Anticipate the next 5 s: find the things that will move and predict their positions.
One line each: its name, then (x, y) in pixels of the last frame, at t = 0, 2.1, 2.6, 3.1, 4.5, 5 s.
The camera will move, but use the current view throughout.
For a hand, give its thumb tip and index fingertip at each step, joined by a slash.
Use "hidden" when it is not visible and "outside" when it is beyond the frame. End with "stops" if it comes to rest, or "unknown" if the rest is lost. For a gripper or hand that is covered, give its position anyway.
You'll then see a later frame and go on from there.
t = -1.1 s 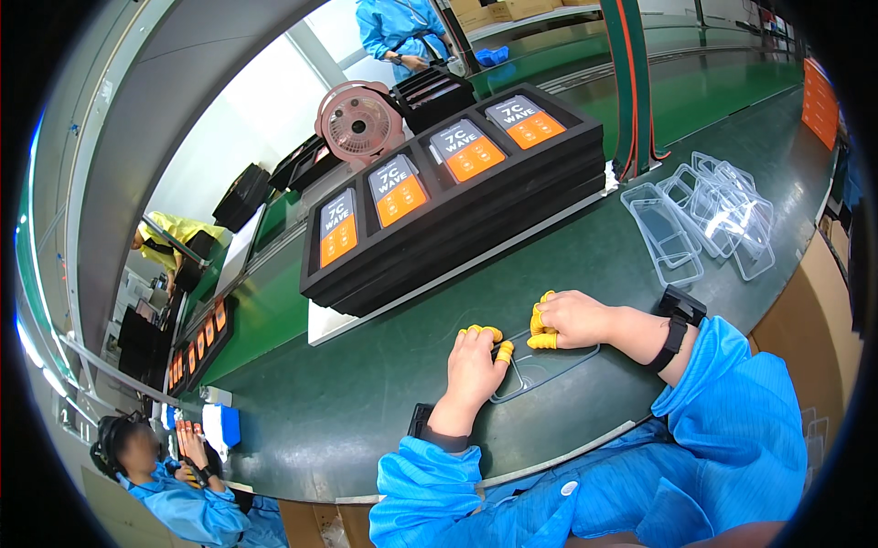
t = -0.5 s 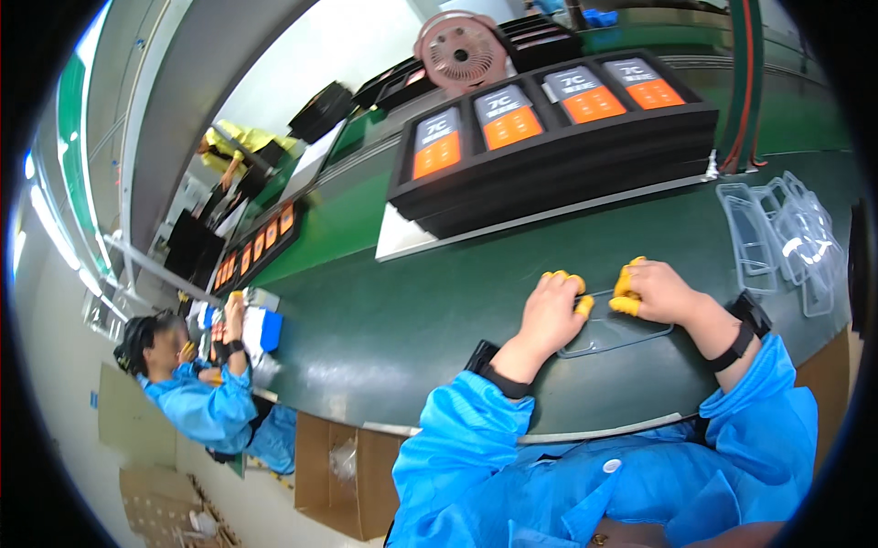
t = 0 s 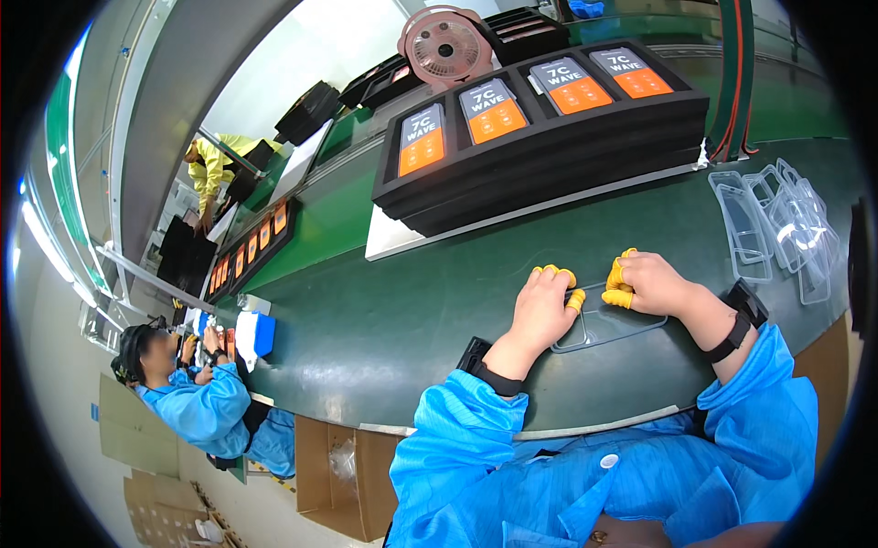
black foam phone tray: (261, 247) (261, 247) (261, 247) (261, 247) (296, 233) (299, 240)
orange smartphone: (280, 219) (280, 219) (280, 219) (280, 219) (317, 198) (324, 207)
orange smartphone: (265, 234) (265, 234) (265, 234) hidden (303, 207) (310, 215)
right hand: (608, 301)/(618, 287) (602, 295)/(609, 285) (602, 299)/(607, 288) (624, 258)/(624, 253) (623, 274)/(633, 251) (621, 273)/(629, 250)

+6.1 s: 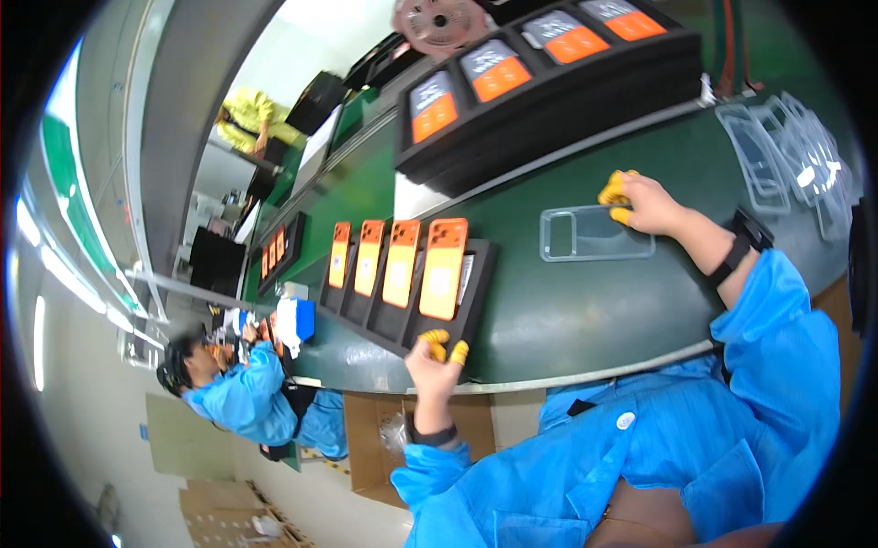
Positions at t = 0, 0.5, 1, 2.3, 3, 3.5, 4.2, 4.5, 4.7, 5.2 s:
clear plastic phone case: (597, 233) (597, 233) (597, 233) (597, 233) (597, 233) (611, 259) (617, 261) (620, 251) (629, 248) (610, 240)
black foam phone tray: (401, 288) (471, 297) (478, 288) stops
orange smartphone: (443, 269) (505, 255) (509, 244) (652, 234) (663, 280) (648, 253) (647, 256) (649, 246) (661, 243) (639, 239)
orange smartphone: (401, 263) (461, 271) (464, 262) stops
left hand: (463, 343)/(445, 337) (555, 314)/(540, 318) (527, 287)/(490, 274) (628, 293)/(594, 246) (640, 324)/(602, 248) (634, 321)/(575, 250) (597, 277)/(580, 265) (601, 287)/(578, 253) (651, 326)/(646, 305) (611, 301)/(605, 280)
right hand: (618, 213)/(608, 202) (660, 234)/(647, 231) (650, 263)/(637, 229) (656, 226)/(643, 211) (674, 314)/(650, 230) (644, 281)/(635, 203) (630, 271)/(636, 228) (633, 269)/(636, 233) (642, 273)/(625, 249) (615, 265)/(609, 233)

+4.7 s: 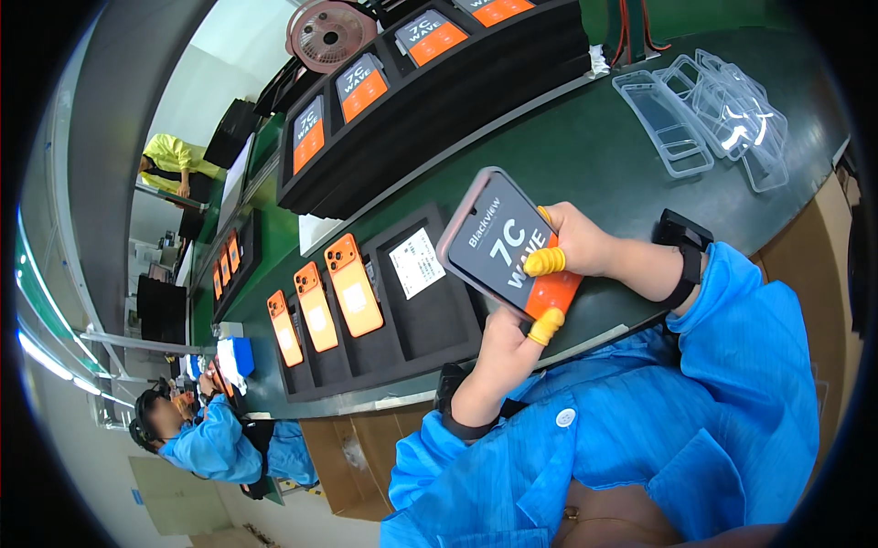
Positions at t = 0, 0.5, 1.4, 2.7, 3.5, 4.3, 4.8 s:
clear plastic phone case: (509, 247) (481, 242) (416, 282) stops
orange smartphone: (509, 247) (481, 242) (416, 282) stops
orange smartphone: (353, 285) (353, 285) (353, 285) (353, 283) (453, 255) (478, 254) (482, 256)
clear plastic phone case: (664, 125) (664, 125) (664, 125) (571, 235) (599, 243) stops
left hand: (554, 320)/(548, 298) (509, 299)/(499, 279) (411, 315)/(417, 299) (351, 299)/(336, 304) (427, 281)/(435, 263) (478, 296)/(478, 274) unknown
right hand: (523, 271)/(506, 247) (489, 268)/(484, 235) (438, 234)/(427, 214) (565, 279)/(551, 272) (480, 254)/(465, 237) (504, 241)/(485, 236) (507, 244)/(488, 237)

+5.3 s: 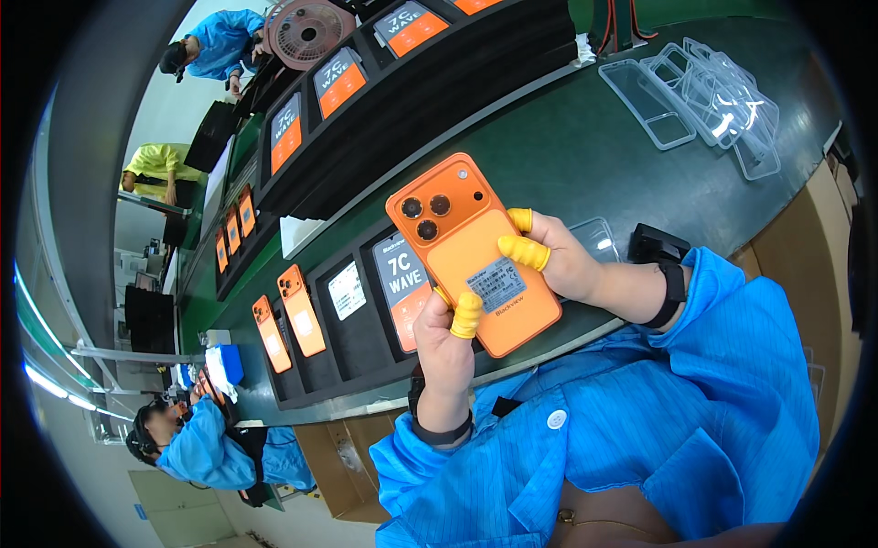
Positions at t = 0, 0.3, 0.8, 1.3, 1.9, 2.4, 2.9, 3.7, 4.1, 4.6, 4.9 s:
orange smartphone: (475, 256) (480, 257) (490, 261) (493, 259) (493, 257) (492, 258) (493, 259) (493, 262) (472, 275) (485, 295) (476, 292)
left hand: (472, 302)/(474, 275) (473, 303)/(476, 279) (486, 314)/(490, 288) stops
right hand: (499, 241)/(477, 233) (505, 246)/(482, 234) (523, 264)/(498, 241) (529, 263)/(504, 239) (528, 263)/(504, 240) (526, 262)/(505, 241) (526, 263)/(503, 241) (522, 266)/(502, 242) (513, 221)/(488, 235) (579, 40)/(581, 22) (583, 39)/(580, 30)

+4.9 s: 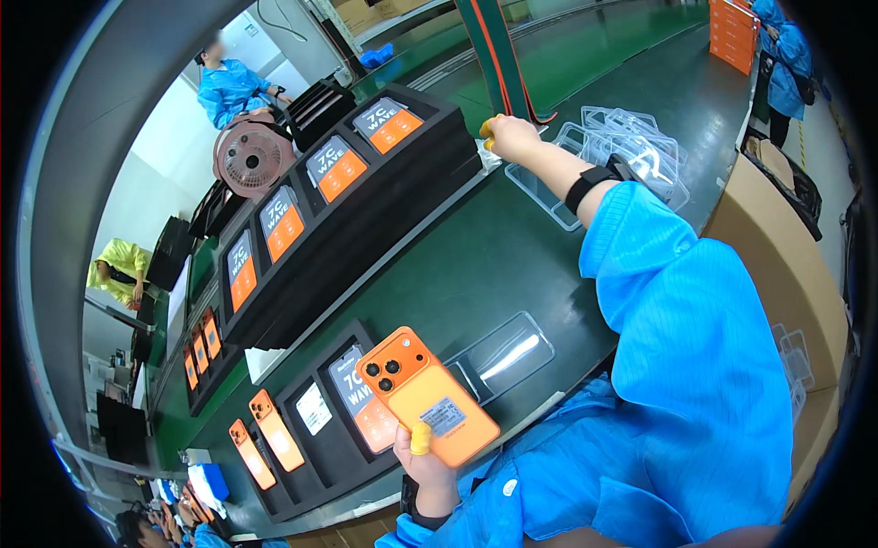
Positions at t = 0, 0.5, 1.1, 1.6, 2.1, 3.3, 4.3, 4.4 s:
orange smartphone: (428, 397) (429, 398) (428, 398) (429, 398) (429, 396) (268, 488) stops
white cleaning cloth: (488, 155) (488, 154) (488, 154) (485, 144) (470, 148) (170, 432) (160, 460) (153, 463)
left hand: (418, 423)/(413, 402) (418, 425)/(413, 403) (418, 425)/(415, 403) (418, 424)/(416, 404) (424, 417)/(424, 399) (275, 501)/(274, 491) stops
right hand: (489, 142)/(486, 133) (495, 139)/(492, 139) (479, 126)/(481, 123) (474, 102)/(472, 99) (454, 88)/(445, 99) (164, 424)/(161, 421) (155, 431)/(154, 421) (158, 427)/(156, 416)

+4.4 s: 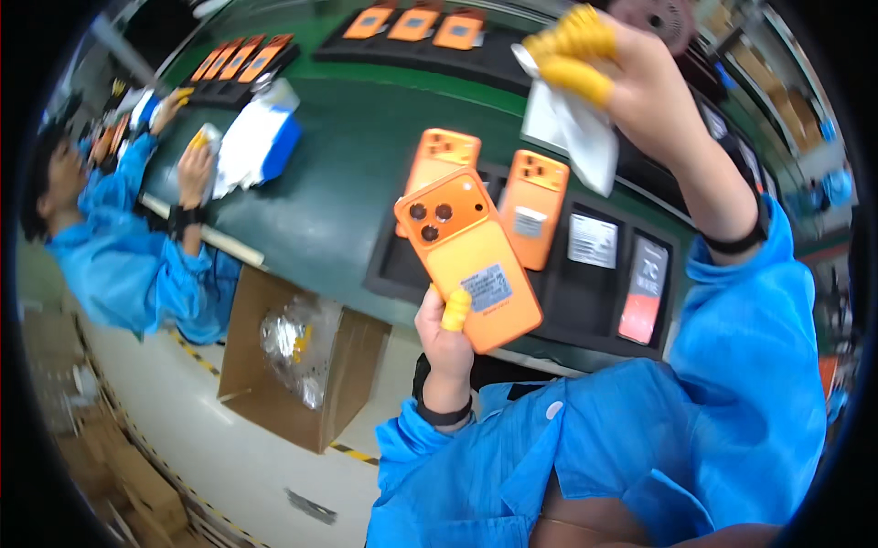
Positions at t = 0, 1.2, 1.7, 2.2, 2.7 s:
orange smartphone: (469, 260) (655, 345) (647, 341) stops
white cleaning cloth: (582, 126) (686, 310) (669, 317) (690, 309) (674, 311)
left hand: (460, 286)/(465, 269) (650, 362)/(647, 352) (644, 361)/(640, 353) stops
right hand: (544, 73)/(533, 53) (683, 321)/(694, 306) (670, 328)/(674, 318) (692, 317)/(693, 309) (676, 324)/(680, 313)

